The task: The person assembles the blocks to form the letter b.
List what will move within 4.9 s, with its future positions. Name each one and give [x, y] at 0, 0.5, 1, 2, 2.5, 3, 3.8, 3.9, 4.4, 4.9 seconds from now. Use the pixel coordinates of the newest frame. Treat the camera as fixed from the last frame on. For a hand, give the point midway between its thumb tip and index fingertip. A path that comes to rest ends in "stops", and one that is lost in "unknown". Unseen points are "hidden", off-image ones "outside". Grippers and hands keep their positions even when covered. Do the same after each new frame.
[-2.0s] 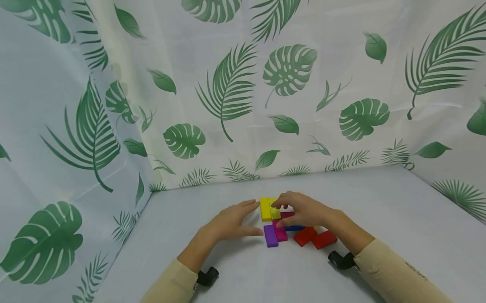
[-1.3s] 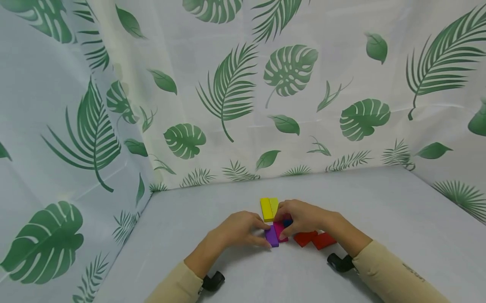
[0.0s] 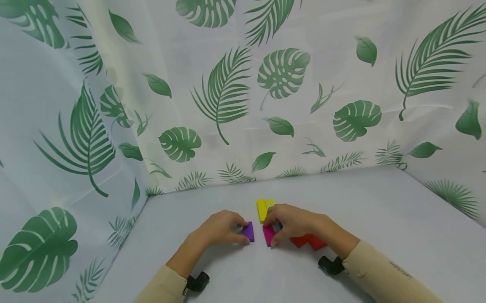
purple block: [248, 231] [241, 226] [234, 224] [237, 231] [241, 234] [246, 239] [254, 250] stops
magenta block: [269, 236] [260, 232] [253, 223] [252, 216] [252, 215] [251, 215] [252, 221] [251, 222] [251, 224] [253, 228]
left hand: [258, 233] [249, 227] [242, 225] [246, 232] [250, 235] [255, 240] [261, 253] stops
right hand: [275, 236] [265, 233] [259, 224] [258, 215] [257, 215] [258, 214] [259, 219] [259, 219] [260, 222] [260, 225]

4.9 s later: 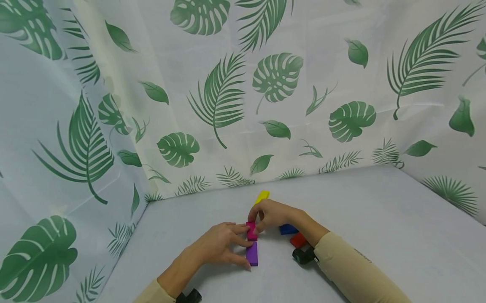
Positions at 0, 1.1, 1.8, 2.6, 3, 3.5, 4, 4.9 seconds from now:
right hand: [259, 228] [259, 232] [259, 234] [256, 220] [257, 204] [264, 193] [266, 195] [268, 200]

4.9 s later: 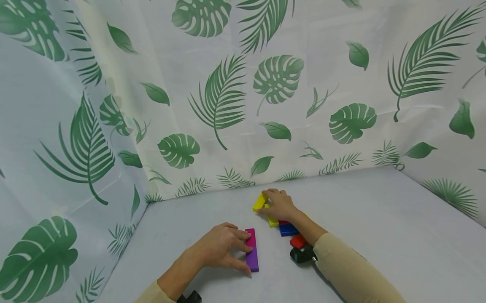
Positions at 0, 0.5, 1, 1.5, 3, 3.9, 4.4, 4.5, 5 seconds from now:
bright yellow block: [260, 202] [260, 203] [256, 205] [254, 207] [252, 211] [251, 214] stops
right hand: [268, 201] [267, 203] [263, 206] [261, 208] [259, 208] [257, 213] stops

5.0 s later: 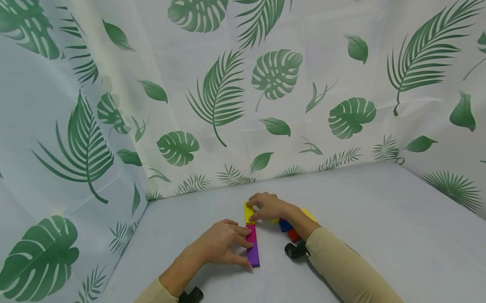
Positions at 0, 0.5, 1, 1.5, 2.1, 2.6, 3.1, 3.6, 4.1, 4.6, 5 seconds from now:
right hand: [255, 211] [255, 212] [254, 214] [254, 215] [254, 215] [255, 215] [257, 209] [262, 203] [268, 206] [272, 208] [274, 210]

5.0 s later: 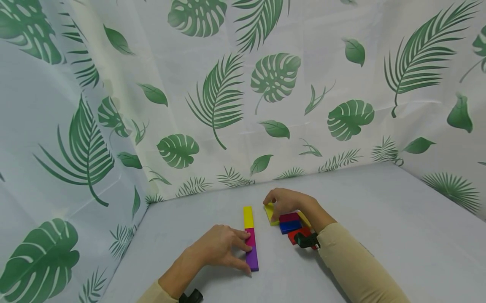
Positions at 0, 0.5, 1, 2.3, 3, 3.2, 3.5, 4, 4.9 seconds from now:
pale yellow block: [271, 214] [271, 214] [266, 210] [257, 202] [257, 200] [257, 199] [256, 198] [254, 197] [250, 197]
right hand: [274, 212] [274, 212] [271, 209] [267, 207] [266, 206] [266, 205] [266, 205] [264, 201] [262, 203]

